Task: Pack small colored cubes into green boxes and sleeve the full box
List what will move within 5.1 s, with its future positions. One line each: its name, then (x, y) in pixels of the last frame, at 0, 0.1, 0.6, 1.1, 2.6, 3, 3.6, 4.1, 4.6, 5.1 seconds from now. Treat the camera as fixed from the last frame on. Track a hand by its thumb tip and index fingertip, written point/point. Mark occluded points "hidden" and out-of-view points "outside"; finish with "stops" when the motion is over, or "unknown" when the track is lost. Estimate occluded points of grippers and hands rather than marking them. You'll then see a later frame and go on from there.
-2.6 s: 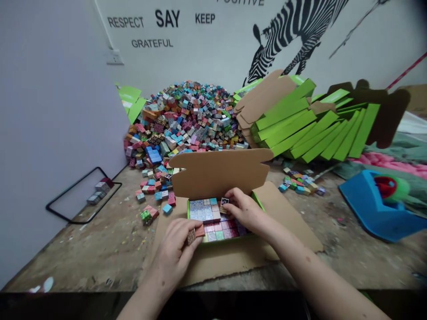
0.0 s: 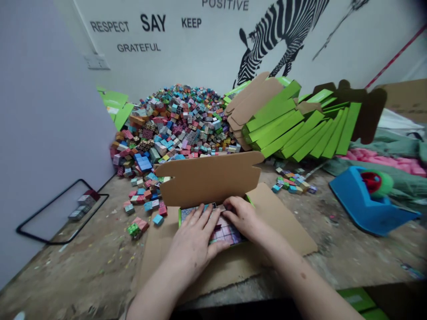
row of green and red cubes: hidden hidden hidden (281, 181) (231, 201) stops
bunch of blue and dark cubes: hidden hidden hidden hidden (275, 185) (279, 186) (223, 211) (222, 214) stops
left hand: (227, 244)/(218, 211) (226, 243)/(220, 213) (218, 244)/(213, 213) (216, 243)/(213, 215) (224, 242)/(217, 213) (219, 242)/(218, 212) (225, 244)/(216, 210) stops
right hand: (225, 211)/(223, 207) (225, 209)/(222, 207) (289, 186)/(284, 179) (281, 185)/(279, 178) (279, 191)/(271, 186) (278, 187)/(277, 186) (221, 215)/(220, 206) (228, 222)/(219, 205) (224, 224)/(218, 210) (235, 217)/(230, 216)

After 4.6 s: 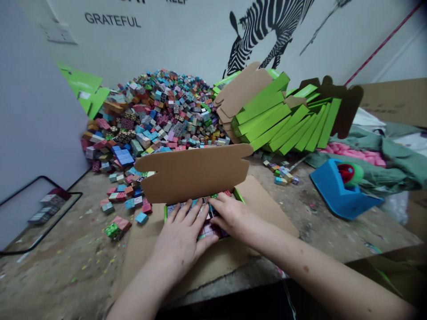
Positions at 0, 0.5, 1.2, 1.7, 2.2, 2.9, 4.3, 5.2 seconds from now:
bunch of blue and dark cubes: (210, 210) (212, 210) (220, 204) hidden hidden hidden hidden hidden
light blue cubes: (280, 181) (280, 181) (280, 181) (279, 178) (266, 179) (234, 202) (225, 208) hidden
left hand: (216, 237)/(208, 205) (215, 237)/(211, 208) (212, 231)/(213, 202) (213, 233)/(215, 206) (214, 234)/(215, 203) (216, 236)/(219, 209) stops
right hand: (213, 218)/(206, 205) (224, 211)/(219, 210) (225, 209)/(220, 199) (279, 183)/(275, 176) (267, 184)/(265, 179) (245, 205)/(240, 198) (236, 196)/(236, 188) (234, 216)/(230, 200)

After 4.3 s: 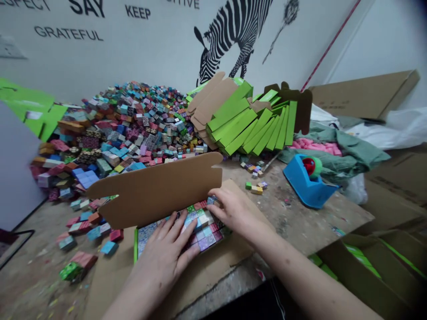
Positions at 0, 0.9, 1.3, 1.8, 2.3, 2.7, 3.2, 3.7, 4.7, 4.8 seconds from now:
green, cream and yellow cubes: (254, 188) (254, 188) (254, 188) (253, 189) (216, 205) (212, 203) (211, 208) (213, 213) stops
right hand: (211, 206)/(210, 197) (212, 226)/(207, 210) (213, 219)/(208, 217) (256, 193)/(256, 190) (217, 210)/(216, 206) (212, 208)/(211, 201) (212, 213)/(212, 207) (216, 216)/(213, 210) (221, 209)/(217, 203) (232, 194)/(230, 187)

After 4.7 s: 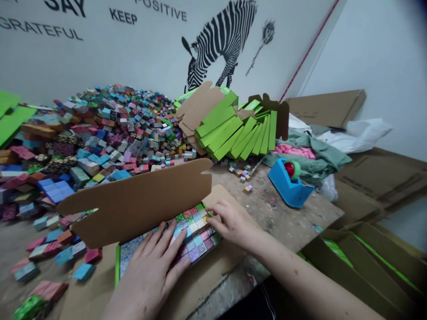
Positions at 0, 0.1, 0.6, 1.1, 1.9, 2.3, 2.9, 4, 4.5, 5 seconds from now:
bunch of gray-purple and cream cubes: (240, 172) (240, 172) (244, 170) (231, 177) (122, 295) (120, 298) (122, 304) (121, 304) (139, 290) (138, 289)
left hand: (184, 263)/(185, 232) (183, 263)/(185, 231) (183, 261)/(190, 229) (183, 262)/(186, 228) (113, 300)/(123, 271) (122, 301)/(127, 285) (123, 319)/(133, 288) outside/(127, 300) outside/(129, 299) outside/(127, 290)
right hand: (211, 215)/(208, 210) (221, 199)/(219, 192) (233, 173)/(239, 169) (230, 182)/(230, 173) (146, 291)/(142, 260) (145, 296)/(140, 263) (153, 290)/(149, 265) (157, 273)/(142, 276) (164, 273)/(162, 268) (151, 275)/(155, 267)

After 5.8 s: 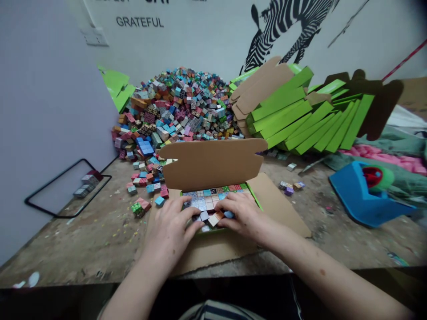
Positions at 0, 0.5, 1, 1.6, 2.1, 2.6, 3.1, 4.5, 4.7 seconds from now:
left hand: (199, 219)/(199, 212) (205, 223)/(204, 204) (204, 219)/(204, 203) (199, 219)/(204, 200) (199, 216)/(215, 211) (200, 219)/(209, 203) (187, 220)/(191, 202) (190, 223)/(191, 207) (191, 223)/(192, 207)
right hand: (219, 221)/(218, 213) (219, 218)/(220, 211) (217, 220)/(219, 212) (233, 219)/(237, 211) (229, 216)/(230, 215) (253, 201)/(250, 200) (288, 189)/(287, 184) (291, 192)/(294, 177) (289, 191)/(286, 177)

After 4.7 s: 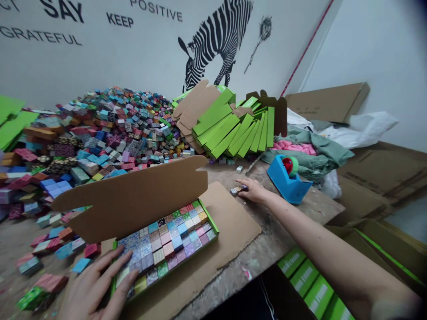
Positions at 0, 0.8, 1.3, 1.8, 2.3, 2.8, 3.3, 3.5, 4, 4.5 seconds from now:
row of white and tan patterned cubes: (237, 190) (146, 264) (132, 286) (144, 279) (149, 276) (149, 276) hidden hidden hidden hidden
purple cube: (236, 199) (236, 199) (236, 199) (236, 199) (252, 195) (188, 248) (169, 262) stops
bunch of green and pink cubes: (43, 291) (43, 291) (43, 291) (43, 291) (43, 291) (43, 291) (43, 291) (43, 291) (43, 291) (15, 300)
left hand: (130, 281)/(130, 257) (93, 286)/(109, 255) (116, 287)/(123, 264) (121, 283)/(128, 262) (140, 296)/(148, 265) (141, 289)/(150, 261) (143, 288)/(151, 263) (146, 290)/(150, 265) (143, 293)/(136, 257) (130, 300)/(134, 259)
right hand: (239, 195)/(235, 182) (152, 271)/(144, 258) (138, 288)/(122, 288) (157, 279)/(154, 286) (250, 197)/(250, 190) (193, 248)/(185, 238) (172, 267)/(163, 255) (173, 285)/(164, 257) unknown

